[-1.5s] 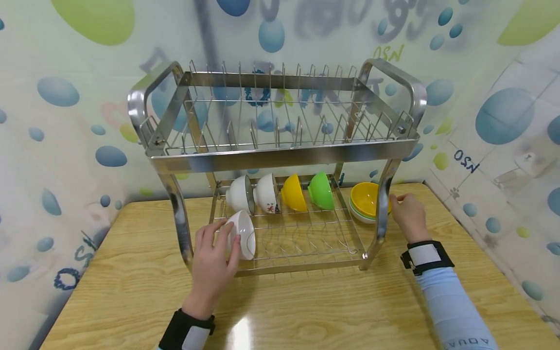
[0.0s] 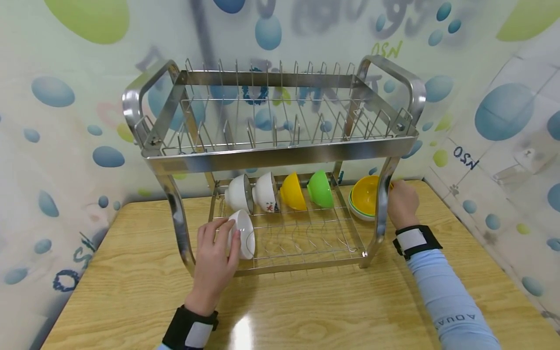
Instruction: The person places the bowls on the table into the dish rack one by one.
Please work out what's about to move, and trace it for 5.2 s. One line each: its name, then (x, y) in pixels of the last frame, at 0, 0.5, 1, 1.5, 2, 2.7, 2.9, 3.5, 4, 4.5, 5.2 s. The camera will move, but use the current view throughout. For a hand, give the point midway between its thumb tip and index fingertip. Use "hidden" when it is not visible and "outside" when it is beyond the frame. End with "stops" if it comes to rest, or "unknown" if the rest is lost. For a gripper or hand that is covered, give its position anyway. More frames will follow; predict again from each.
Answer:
yellow plastic bowl: (369, 194) (371, 191) (383, 189) (399, 202) (414, 207) (422, 220) (414, 225) (373, 233) (344, 238) (325, 237) (308, 238)
left hand: (232, 228) (232, 224) (232, 218) (235, 215) (241, 212) (252, 212) (257, 212) (268, 211) (276, 213) (281, 216) (285, 219)
right hand: (388, 188) (389, 182) (403, 184) (419, 196) (437, 199) (442, 209) (433, 211) (387, 215) (358, 220) (338, 220) (320, 220)

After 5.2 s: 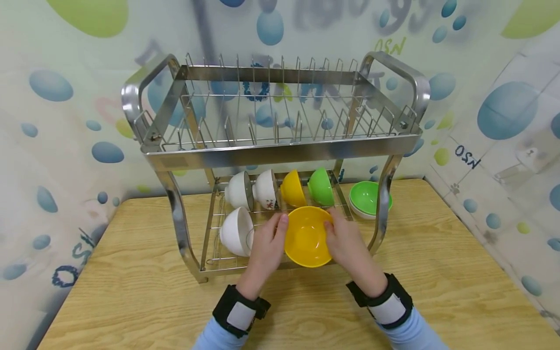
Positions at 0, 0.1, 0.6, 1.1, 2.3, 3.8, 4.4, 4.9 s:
yellow plastic bowl: (309, 236) (308, 236) (307, 237) (306, 237) (295, 225) (288, 217) (278, 215) (271, 214)
left hand: (285, 217) (285, 217) (289, 218) (286, 219) (272, 212) (269, 206) (270, 209) (274, 213)
right hand: (320, 218) (319, 219) (318, 220) (319, 217) (371, 231) stops

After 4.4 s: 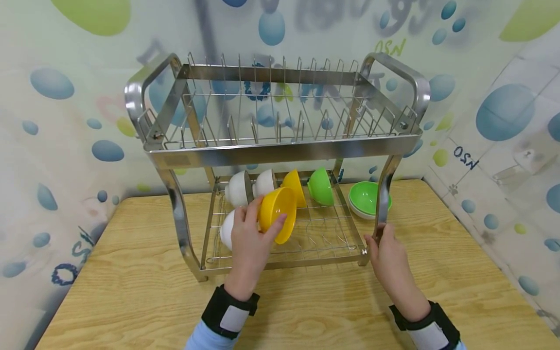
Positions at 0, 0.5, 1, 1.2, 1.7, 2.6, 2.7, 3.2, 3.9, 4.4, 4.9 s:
yellow plastic bowl: (278, 214) (271, 213) (272, 218) (271, 219) (271, 221) (271, 223) (271, 223) (272, 225) (272, 226) (271, 225) (270, 231)
left hand: (271, 208) (275, 212) (275, 215) (273, 215) (272, 218) (271, 220) (271, 220) (270, 222) (270, 225) (269, 223) (273, 218)

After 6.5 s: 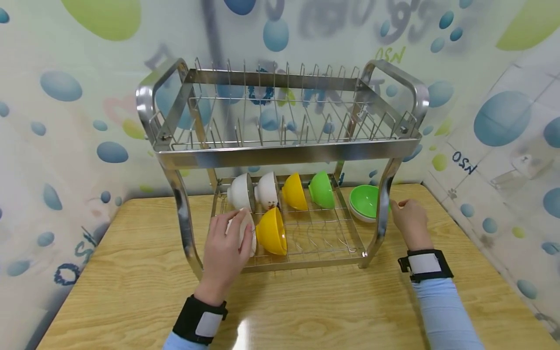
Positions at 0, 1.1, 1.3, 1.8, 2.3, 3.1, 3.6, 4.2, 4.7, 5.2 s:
green plastic bowl: (369, 200) (369, 200) (368, 200) (370, 200) (371, 199) (383, 194) (402, 198) (412, 206) (424, 208) (418, 216)

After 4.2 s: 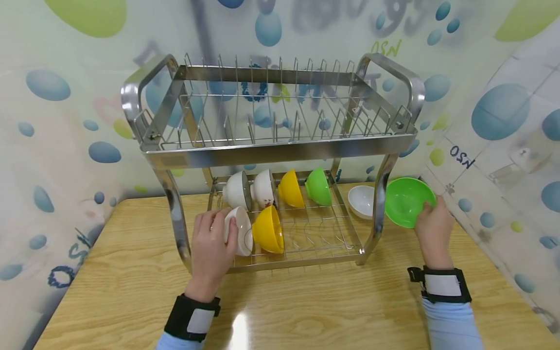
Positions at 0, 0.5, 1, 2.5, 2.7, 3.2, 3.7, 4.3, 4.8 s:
green plastic bowl: (409, 202) (420, 205) (414, 213) (316, 230) (308, 230) (305, 231) (305, 231) (301, 228) (301, 228)
left hand: (226, 215) (230, 213) (244, 211) (281, 215) stops
right hand: (429, 198) (441, 202) (433, 204) (327, 212) (320, 211) (315, 212) (326, 214) (369, 230) (365, 235)

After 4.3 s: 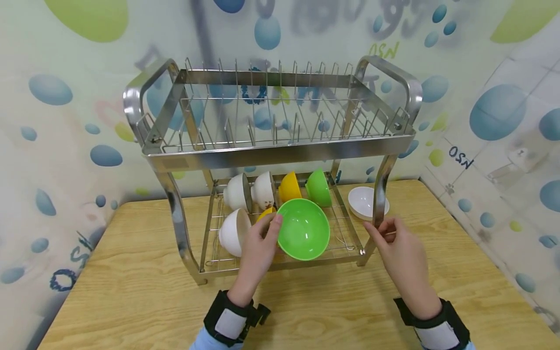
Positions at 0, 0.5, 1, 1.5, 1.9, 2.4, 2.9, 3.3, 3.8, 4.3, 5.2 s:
left hand: (279, 215) (279, 215) (280, 214) (288, 214) (304, 216) (308, 217) (308, 219) stops

